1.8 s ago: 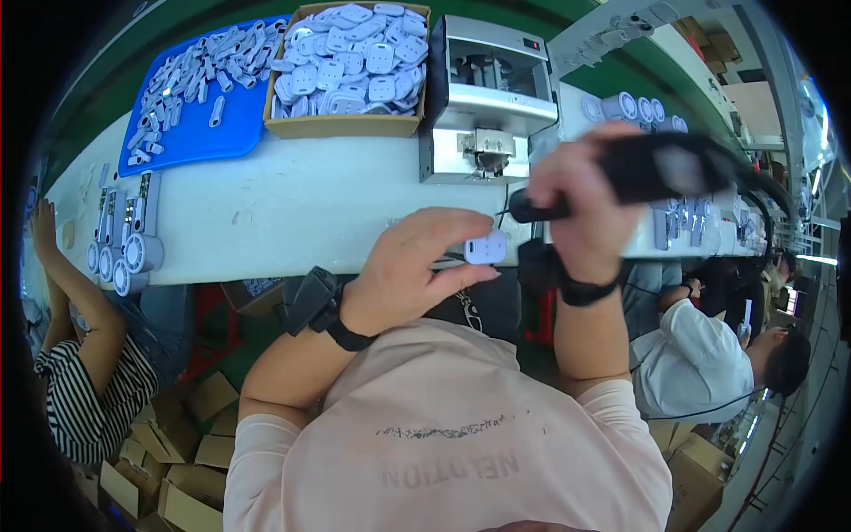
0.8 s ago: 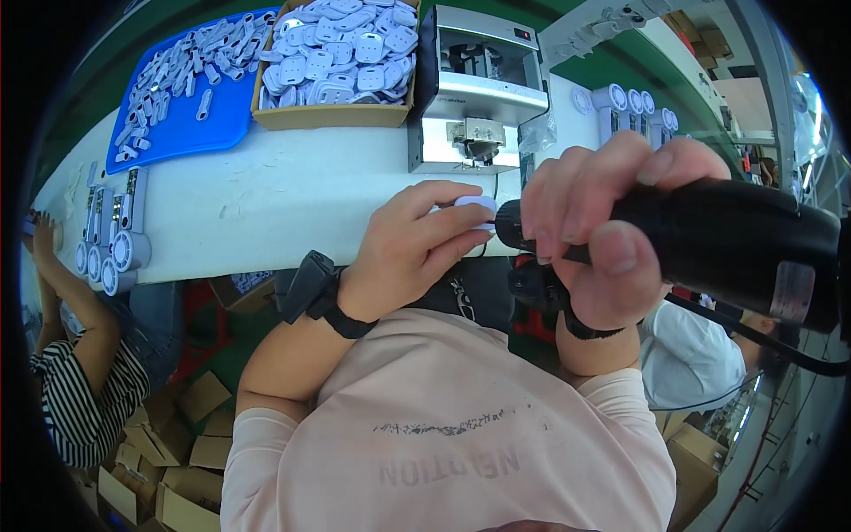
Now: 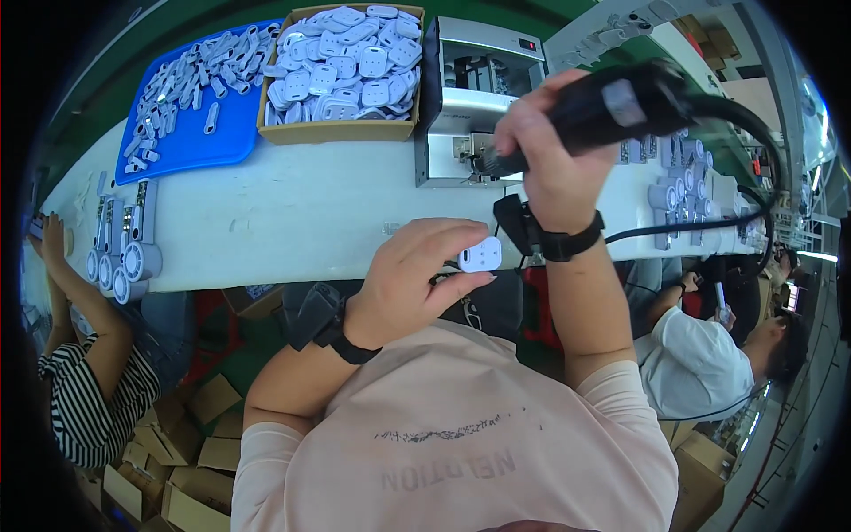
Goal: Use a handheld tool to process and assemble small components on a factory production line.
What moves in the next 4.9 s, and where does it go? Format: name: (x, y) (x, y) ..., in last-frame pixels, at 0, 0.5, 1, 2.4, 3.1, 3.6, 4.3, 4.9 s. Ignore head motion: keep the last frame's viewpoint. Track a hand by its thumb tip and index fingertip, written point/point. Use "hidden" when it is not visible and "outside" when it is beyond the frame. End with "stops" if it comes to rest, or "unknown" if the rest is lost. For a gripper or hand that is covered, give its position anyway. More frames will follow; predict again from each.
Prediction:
black electric screwdriver: (592, 117) (703, 259) (694, 258) (677, 239) (692, 254) (524, 224) (516, 235) (608, 116)
lavender handheld fan body: (459, 259) (457, 252) (461, 247) (148, 210) (156, 220) (166, 233) stops
lavender handheld fan body: (662, 213) (662, 213) (662, 213) (662, 213) (657, 235) (472, 235) (447, 250) (433, 244)
lavender plastic end cover: hidden hidden hidden hidden hidden (343, 104) (474, 247) (463, 242)
left hand: (481, 278)/(483, 234) (476, 265)/(483, 221) (477, 260)/(486, 216) (164, 214)/(149, 187) (310, 83)/(315, 56) (323, 130)/(351, 101) (465, 257)/(472, 244) (462, 266)/(469, 246)
right hand: (520, 118)/(550, 81) (713, 248)/(749, 172) (670, 276)/(692, 177) (659, 242)/(671, 243) (670, 246)/(687, 241) (504, 255)/(517, 211) (472, 270)/(491, 212) (534, 112)/(570, 79)

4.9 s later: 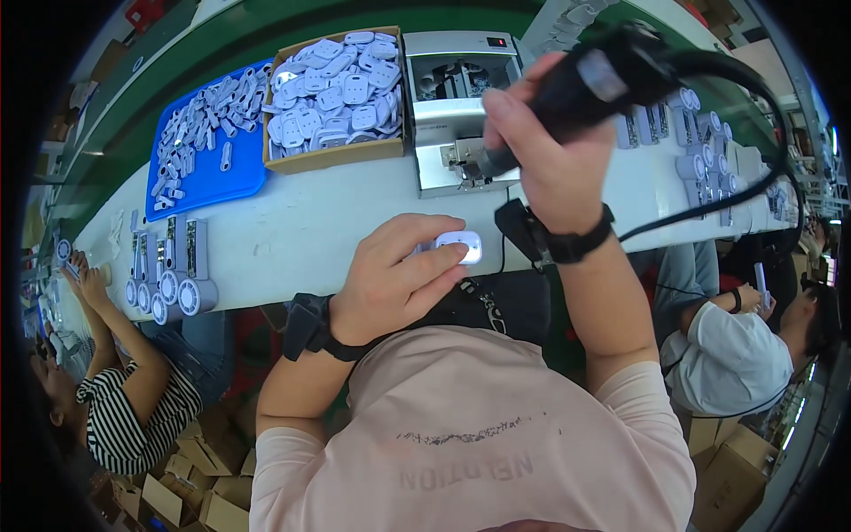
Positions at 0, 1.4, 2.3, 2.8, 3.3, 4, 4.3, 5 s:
black electric screwdriver: (574, 97) (616, 274) (670, 246) (620, 249) (633, 171) (652, 250) (647, 239) (714, 292)
lavender handheld fan body: (428, 253) (449, 266) (437, 262) (446, 252) (430, 262) (438, 264) (439, 261) (328, 251)
lavender plastic end cover: (459, 247) (477, 255) (471, 244) (471, 239) (461, 247) (470, 246) (471, 245) (363, 194)
left hand: (462, 271)/(462, 251) (486, 274)/(482, 239) (476, 262)/(471, 229) (479, 261)/(480, 240) (469, 270)/(463, 235) (476, 264)/(471, 234) (480, 261)/(475, 231) (372, 226)/(354, 183)
right hand: (495, 110)/(529, 68) (553, 281)/(615, 186) (637, 239)/(670, 123) (521, 263)/(573, 146) (568, 173)/(623, 104) (641, 261)/(668, 163) (544, 246)/(594, 133) (721, 267)/(730, 221)

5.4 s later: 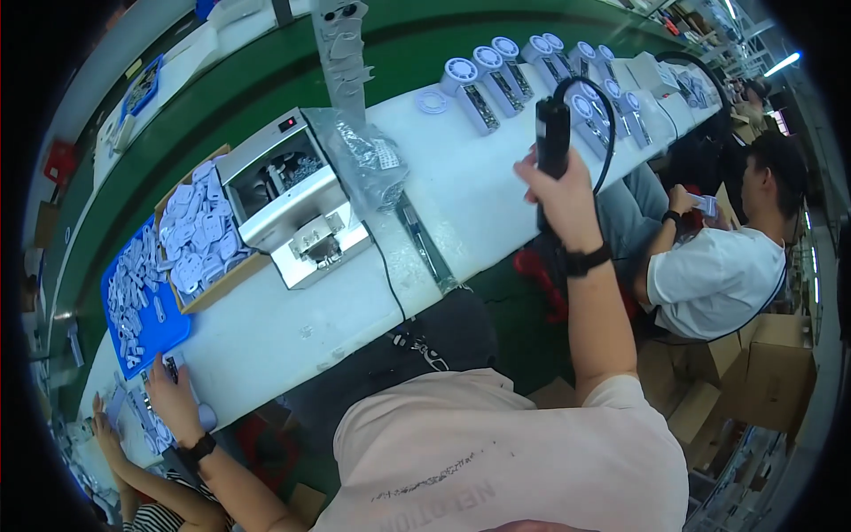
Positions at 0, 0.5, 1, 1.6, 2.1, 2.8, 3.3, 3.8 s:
black electric screwdriver: (552, 144) (525, 94) (522, 206) (381, 254) (387, 257) (322, 202) (276, 330) (286, 382)
lavender handheld fan body: (471, 96) (492, 88) (440, 259) (325, 323) (323, 325) (314, 346) (318, 343) (329, 359)
lavender plastic end cover: hidden hidden hidden (347, 297) (352, 308) (345, 323) (345, 316) (364, 331)
left hand: (178, 369)/(159, 353) (208, 293)/(189, 275) (230, 233)/(217, 215) (346, 319)/(333, 296) (356, 336)/(347, 316) (364, 341)/(342, 324) (359, 327)/(332, 303) (381, 336)/(357, 313)
right hand: (520, 167)/(533, 153) (517, 115)/(532, 97) (486, 250)/(490, 201) (376, 312)/(355, 259) (381, 324)/(354, 268) (303, 249)/(291, 203) (270, 343)/(221, 219) (292, 404)/(259, 298)

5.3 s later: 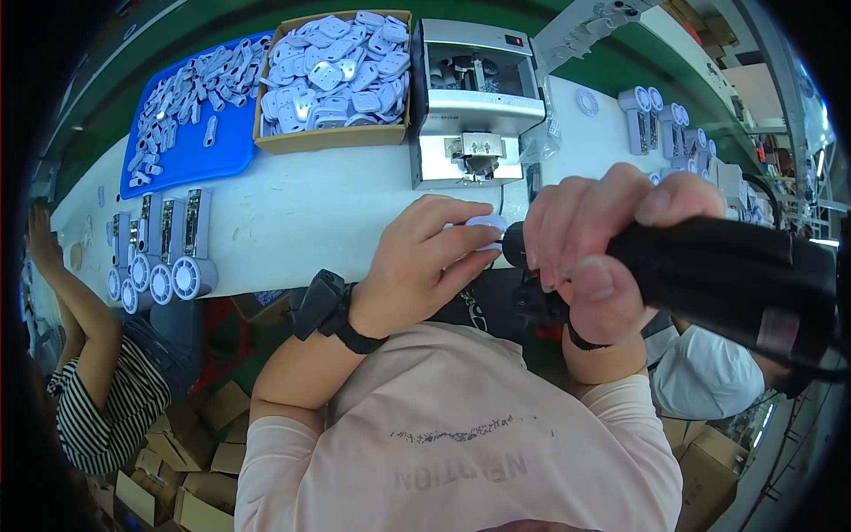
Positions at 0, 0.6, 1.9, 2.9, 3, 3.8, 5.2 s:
black electric screwdriver: (678, 269) (566, 98) (660, 236) (671, 242) (673, 243) (526, 199) (568, 122)
lavender handheld fan body: (468, 239) (444, 257) (464, 255) (216, 248) (216, 247) hidden (218, 239)
lavender handheld fan body: (685, 195) (685, 195) (685, 195) (685, 195) (685, 195) (481, 224) (438, 229)
lavender plastic end cover: (487, 231) (471, 247) (491, 235) hidden hidden hidden hidden
lavender plastic end cover: hidden hidden hidden hidden hidden (309, 73) (466, 227)
left hand: (488, 256)/(498, 232) (472, 269)/(474, 226) (479, 262)/(493, 219) (220, 220)/(196, 182) (221, 221)/(198, 184) (307, 86)/(325, 65) (470, 251)/(479, 230)
right hand: (589, 278)/(651, 179) (488, 109)/(525, 66) (642, 236)/(665, 166) (648, 234)/(661, 232) (651, 233)/(664, 231) (504, 240)/(517, 187) (477, 141)/(507, 102)

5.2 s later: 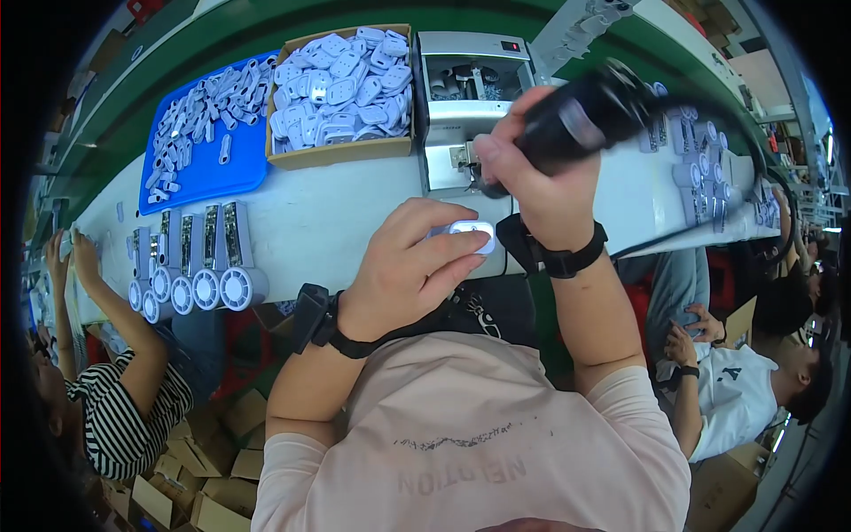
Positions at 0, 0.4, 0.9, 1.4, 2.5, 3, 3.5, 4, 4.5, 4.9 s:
black electric screwdriver: (565, 128) (701, 242) (660, 236) (655, 165) (673, 250) (673, 268) (569, 118) (695, 256) (654, 249) (701, 283)
lavender handheld fan body: (441, 241) (452, 246) (463, 251) (446, 258) (463, 239) (474, 252) (449, 258) (460, 250) (477, 251) (477, 245)
lavender plastic end cover: (472, 237) (480, 237) (486, 243) (479, 256) (485, 233) (495, 246) (473, 248) (484, 242) (501, 241) (494, 228)
left hand: (478, 261)/(484, 240) (483, 257)/(488, 225) (489, 259)/(493, 228) (484, 277)/(479, 232) (490, 256)/(495, 235) (496, 261)/(500, 235) (477, 267)/(478, 230) (487, 262)/(490, 222) (501, 259)/(504, 216) (481, 254)/(491, 201)
right hand: (477, 153)/(504, 113) (678, 225)/(718, 128) (546, 234)/(604, 133) (564, 158)/(604, 94) (572, 242)/(630, 142) (571, 273)/(639, 185) (488, 133)/(520, 91) (626, 242)/(685, 165) (603, 253)/(655, 182) (695, 290)/(738, 223)

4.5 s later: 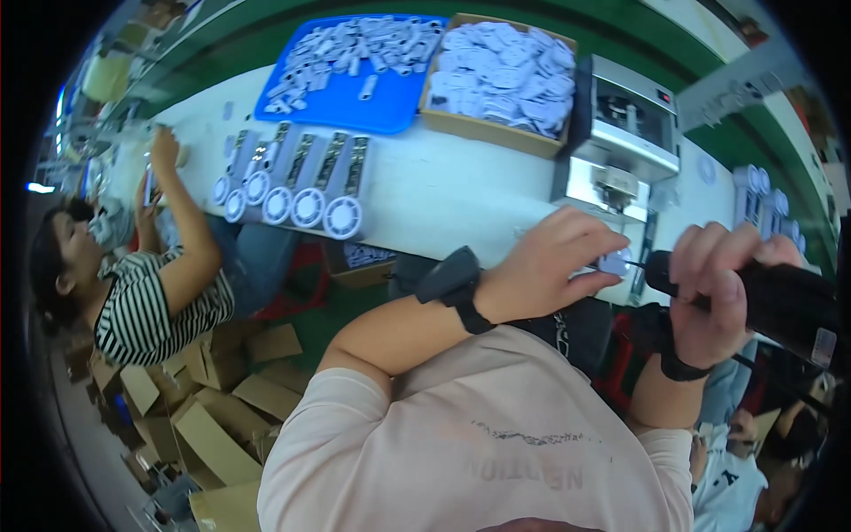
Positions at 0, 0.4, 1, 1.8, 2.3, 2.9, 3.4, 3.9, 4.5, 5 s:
black electric screwdriver: (751, 295) (771, 339) (756, 218) (772, 322) (647, 242) (705, 254) (706, 182) (758, 221) (707, 172) (771, 294)
lavender handheld fan body: (593, 262) (599, 256) (498, 218) (387, 186) stops
lavender handheld fan body: (747, 194) (747, 194) (747, 194) (721, 283) (581, 240) (550, 249) (552, 245) (556, 261) (557, 255) (559, 254)
lavender plastic end cover: hidden hidden hidden (501, 62) (615, 247) (584, 255) stops
left hand: (606, 277)/(624, 239) (592, 266)/(621, 221) (367, 147)/(359, 112) (483, 80)/(497, 68) (596, 262)/(630, 231) (575, 282)/(602, 263) (577, 273)/(593, 256) (586, 274)/(594, 248) (587, 268)/(595, 242) (589, 272)/(597, 241)
right hand: (718, 287)/(762, 245) (766, 343)/(806, 299) (738, 228)/(751, 230) (738, 306)/(755, 286) (605, 272)/(629, 223) (652, 274)/(673, 229) (644, 168)/(679, 144) (687, 186)/(718, 164) (648, 156)/(676, 137) (762, 267)/(786, 208)

